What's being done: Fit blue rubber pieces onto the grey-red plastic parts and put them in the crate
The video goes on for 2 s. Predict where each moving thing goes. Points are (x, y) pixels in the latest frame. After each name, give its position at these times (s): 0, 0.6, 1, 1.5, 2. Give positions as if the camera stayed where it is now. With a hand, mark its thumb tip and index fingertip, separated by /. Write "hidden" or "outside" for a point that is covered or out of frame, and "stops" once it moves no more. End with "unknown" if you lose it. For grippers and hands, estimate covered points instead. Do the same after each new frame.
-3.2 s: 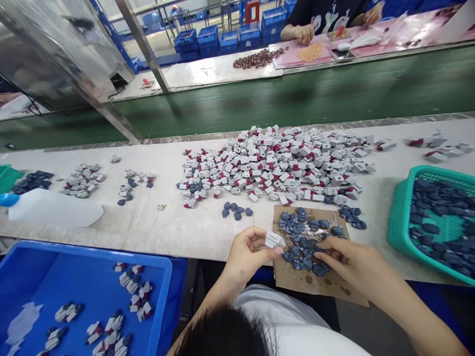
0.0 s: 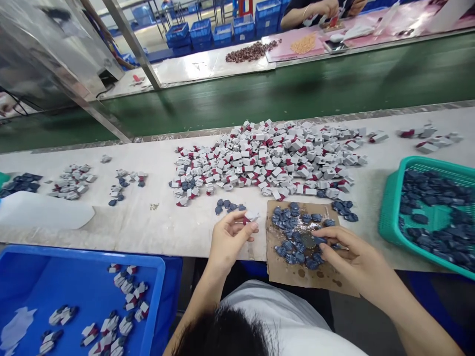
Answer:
grey-red plastic part: (249, 218) (275, 239) (282, 250) (258, 234) (260, 237)
blue rubber piece: (318, 238) (291, 249) (296, 252) (309, 241) (303, 238)
left hand: (259, 222)/(248, 215) (290, 248)/(277, 238) (288, 262)/(288, 251) (262, 237)/(265, 229) (268, 246)/(263, 234)
right hand: (319, 243)/(311, 237) (300, 252)/(286, 251) (294, 253)/(287, 247) (312, 245)/(307, 242) (312, 244)/(308, 244)

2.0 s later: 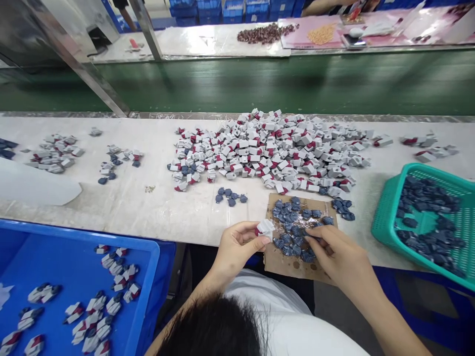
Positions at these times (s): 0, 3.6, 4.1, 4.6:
grey-red plastic part: hidden (242, 197) (248, 215) (248, 222)
blue rubber piece: hidden hidden (335, 235) (311, 232)
left hand: (273, 238)/(266, 225) (236, 200)/(240, 193) (259, 222)/(252, 213) (262, 229)/(253, 219)

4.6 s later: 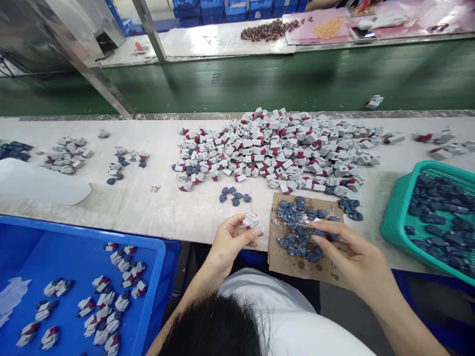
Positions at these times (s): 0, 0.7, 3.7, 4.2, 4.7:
grey-red plastic part: (252, 222) (261, 228) hidden hidden hidden
grey-red plastic part: (375, 101) (375, 101) (375, 101) (375, 101) (302, 53)
left hand: (266, 229)/(257, 219) (276, 238)/(266, 227) (86, 267)/(80, 262) (270, 93)/(266, 86) (265, 92)/(259, 89)

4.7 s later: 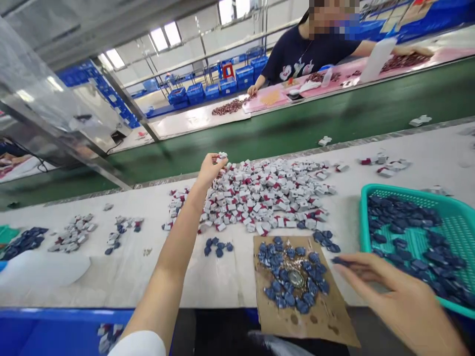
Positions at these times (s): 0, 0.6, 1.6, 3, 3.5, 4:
grey-red plastic part: (221, 157) (224, 276) (247, 286) hidden hidden hidden
blue rubber piece: (340, 261) (291, 278) (264, 290) hidden hidden hidden
grey-red plastic part: (324, 140) (324, 140) (324, 140) (324, 140) (324, 140) (248, 145)
left hand: (225, 160)/(222, 157) (232, 281)/(231, 265) (254, 298)/(250, 287) unknown
right hand: (328, 275)/(329, 269) (297, 285)/(292, 285) (264, 296)/(271, 295) (384, 239)/(382, 235) unknown

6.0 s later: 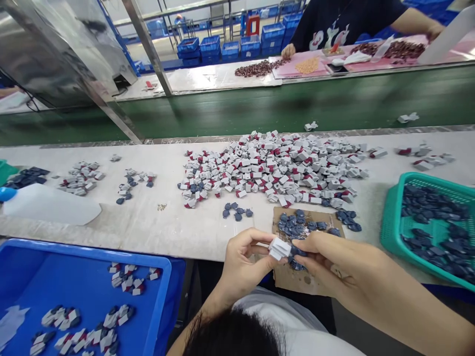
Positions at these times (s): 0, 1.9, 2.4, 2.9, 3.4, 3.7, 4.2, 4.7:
grey-red plastic part: (311, 126) (311, 126) (311, 126) (299, 81) (266, 208) (259, 238) (256, 238) (266, 242)
blue rubber piece: hidden hidden hidden (400, 228) (336, 247) (317, 244) (308, 242) (297, 240)
right hand: (305, 253)/(314, 270) (400, 211)/(395, 208) unknown

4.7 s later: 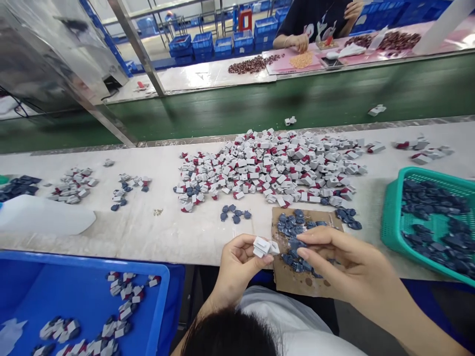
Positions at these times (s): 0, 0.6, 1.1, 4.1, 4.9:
grey-red plastic part: (265, 247) (267, 250) (273, 253) hidden hidden
blue rubber piece: (296, 245) (284, 253) (284, 256) hidden hidden
grey-red plastic part: (290, 121) (290, 121) (290, 121) (254, 211) (278, 252)
left hand: (275, 256)/(265, 246) (281, 264)/(267, 249) (285, 265)/(271, 256) (259, 210)/(254, 205) (289, 258)/(273, 242)
right hand: (303, 248)/(300, 243) (288, 254)/(283, 260) (279, 258)/(287, 264) (322, 251)/(314, 253) (320, 251)/(315, 241)

